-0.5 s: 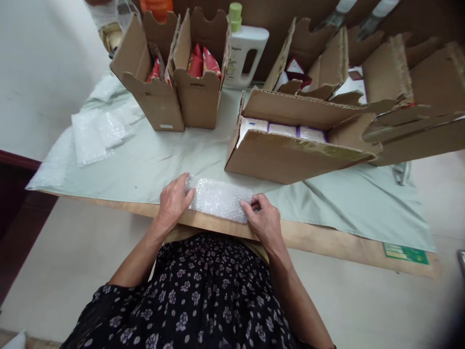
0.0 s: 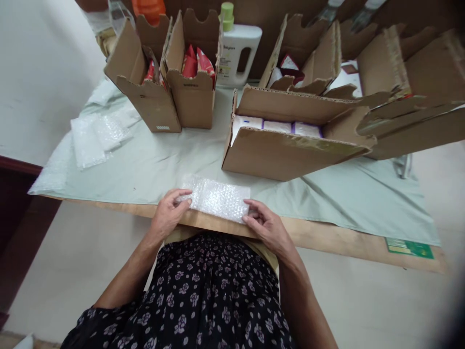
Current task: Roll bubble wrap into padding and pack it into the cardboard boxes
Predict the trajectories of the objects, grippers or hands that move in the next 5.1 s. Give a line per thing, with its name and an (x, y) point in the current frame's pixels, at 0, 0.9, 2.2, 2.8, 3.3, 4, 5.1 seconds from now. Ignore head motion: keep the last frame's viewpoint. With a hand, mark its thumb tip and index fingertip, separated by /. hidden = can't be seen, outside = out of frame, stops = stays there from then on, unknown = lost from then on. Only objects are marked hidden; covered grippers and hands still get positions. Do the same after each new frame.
bubble wrap sheet: (218, 200) (306, 117) (297, 133) (287, 129) (230, 145) (258, 153) (262, 136)
cardboard box with white and purple packs: (291, 142) (291, 142) (291, 142) (291, 142) (229, 156) (257, 163) (262, 138)
right hand: (244, 216)/(243, 203) (365, 120)/(354, 132) (329, 121)/(314, 128) (351, 164)/(358, 141) unknown

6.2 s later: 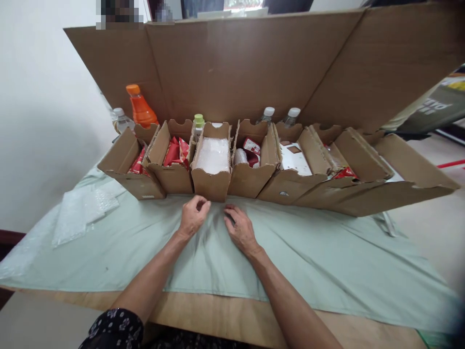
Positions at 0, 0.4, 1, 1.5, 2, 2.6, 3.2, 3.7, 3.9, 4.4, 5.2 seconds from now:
cardboard box with red snack bags: (172, 162) (172, 162) (172, 162) (172, 162) (161, 185) (233, 239) (245, 213) (252, 208) (254, 206) (251, 206) (250, 208)
left hand: (207, 202)/(206, 203) (219, 215)/(217, 194) (190, 236)/(196, 221) (152, 217)/(155, 213) (134, 211)/(142, 208) (161, 238)/(165, 217) (194, 231)/(199, 210) (147, 238)/(154, 229) (114, 229)/(119, 221) (102, 211)/(108, 206) (104, 218)/(104, 206)
right hand: (226, 218)/(220, 212) (226, 217)/(220, 214) (226, 215)/(221, 214) (182, 178)/(180, 157) (176, 197)/(175, 199) (285, 274)/(293, 247) (260, 246)/(266, 238) (255, 252)/(261, 245) stops

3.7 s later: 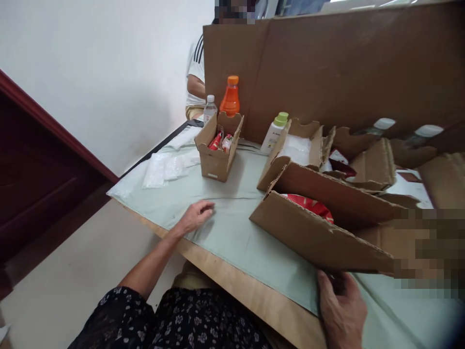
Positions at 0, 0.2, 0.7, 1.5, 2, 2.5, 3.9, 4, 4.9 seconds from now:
cardboard box with red snack bags: (331, 225) (335, 224) (330, 223) (327, 224) (318, 224) (318, 224) (318, 224) (318, 224) (316, 219)
bubble wrap strip: (174, 167) (174, 167) (174, 166) (177, 171) (235, 225) (255, 248) (246, 242) stops
left hand: (211, 210)/(215, 206) (186, 194)/(189, 189) (178, 177)/(181, 175) (182, 182)/(183, 174) (236, 245)/(246, 248) (262, 274)/(271, 280) stops
right hand: (319, 270)/(323, 268) (319, 269)/(325, 269) (320, 268)/(324, 268) (320, 269)/(324, 267) (328, 282)/(336, 270) (301, 292)/(316, 278) (284, 264)/(280, 261) (286, 259)/(283, 259) (301, 243)/(302, 243)

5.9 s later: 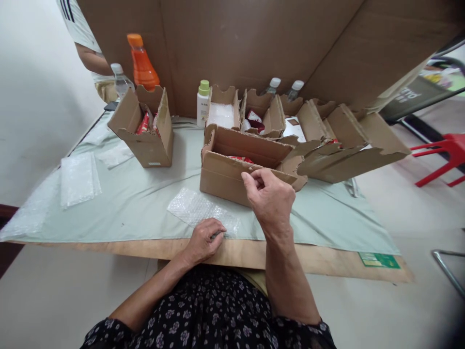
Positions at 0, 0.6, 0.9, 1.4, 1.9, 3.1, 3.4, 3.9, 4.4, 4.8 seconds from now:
bubble wrap strip: (203, 211) (207, 217) (207, 217) (207, 217) (207, 217) (207, 217) (209, 216) (214, 227) stops
left hand: (220, 231)/(226, 233) (223, 202)/(231, 200) (246, 180)/(244, 180) (246, 175)/(248, 183) (223, 165)/(223, 173) (193, 182)/(195, 169) (179, 201)/(176, 190) (175, 218)/(176, 207) (179, 218)/(181, 207) (201, 241)/(208, 225)
right hand: (245, 171)/(249, 182) (265, 175)/(263, 173) (257, 177)/(254, 177) (257, 177)/(254, 179) (256, 177)/(252, 180) (303, 211)/(297, 202) (240, 236)/(239, 227) (248, 235)/(245, 227) (250, 237)/(247, 230) (231, 243)/(227, 230)

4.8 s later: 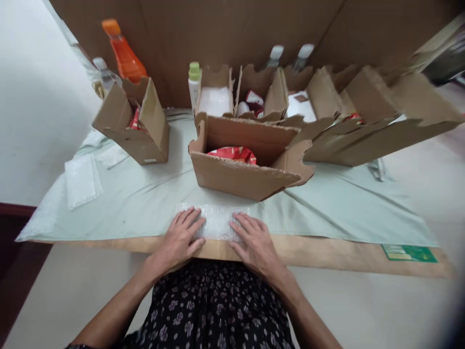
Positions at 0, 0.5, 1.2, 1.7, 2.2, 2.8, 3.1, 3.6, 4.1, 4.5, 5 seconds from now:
bubble wrap strip: (215, 222) (216, 219) (219, 229) (221, 228) (206, 228) (193, 226) (190, 217) (191, 217) (194, 221) (194, 223) (199, 223)
left hand: (200, 235)/(206, 219) (190, 231)/(199, 225) (186, 209)/(186, 195) (186, 216)/(190, 207) (180, 200)/(185, 194) (192, 237)/(201, 226) (187, 229)/(186, 208) (186, 232)/(187, 218) (186, 230)/(190, 222) (188, 237)/(190, 226) (189, 220)/(190, 211)
right hand: (231, 237)/(226, 223) (245, 233)/(238, 229) (257, 219)/(257, 208) (261, 225)/(257, 217) (235, 243)/(231, 223) (211, 250)/(206, 243) (203, 235)/(204, 216) (209, 241)/(200, 236) (210, 233)/(206, 227) (206, 231)/(201, 228) (209, 227)/(208, 215)

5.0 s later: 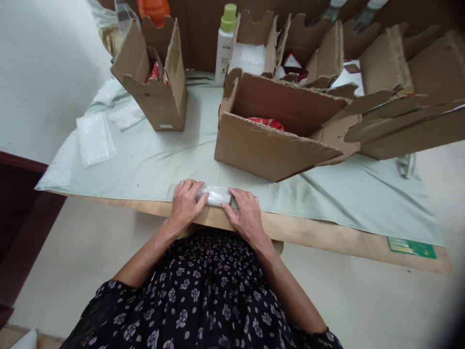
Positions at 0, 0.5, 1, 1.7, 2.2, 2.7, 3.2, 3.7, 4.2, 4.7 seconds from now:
cardboard box with red snack bags: (276, 133) (276, 133) (276, 133) (276, 133) (278, 139) (277, 137) (276, 139) (243, 161) (280, 183) (232, 171)
bubble wrap strip: (215, 196) (212, 202) (230, 203) (390, 152) (358, 117) (324, 135) (302, 146) (278, 169) (306, 191) (264, 174)
left hand: (204, 193)/(206, 185) (204, 201)/(211, 189) (221, 201)/(227, 196) (253, 165)/(272, 137) (254, 149)/(267, 145) (253, 148)/(269, 144) (229, 147)/(214, 118) (212, 177)/(201, 156) (228, 191)/(217, 162) (200, 193)/(187, 174)
right hand: (224, 201)/(224, 190) (223, 206)/(217, 199) (241, 206)/(237, 193) (411, 158)/outside (366, 120)/(371, 110) (283, 142)/(294, 144) (352, 171)/(362, 154) (268, 190)/(279, 169) (290, 209)/(297, 197) unknown

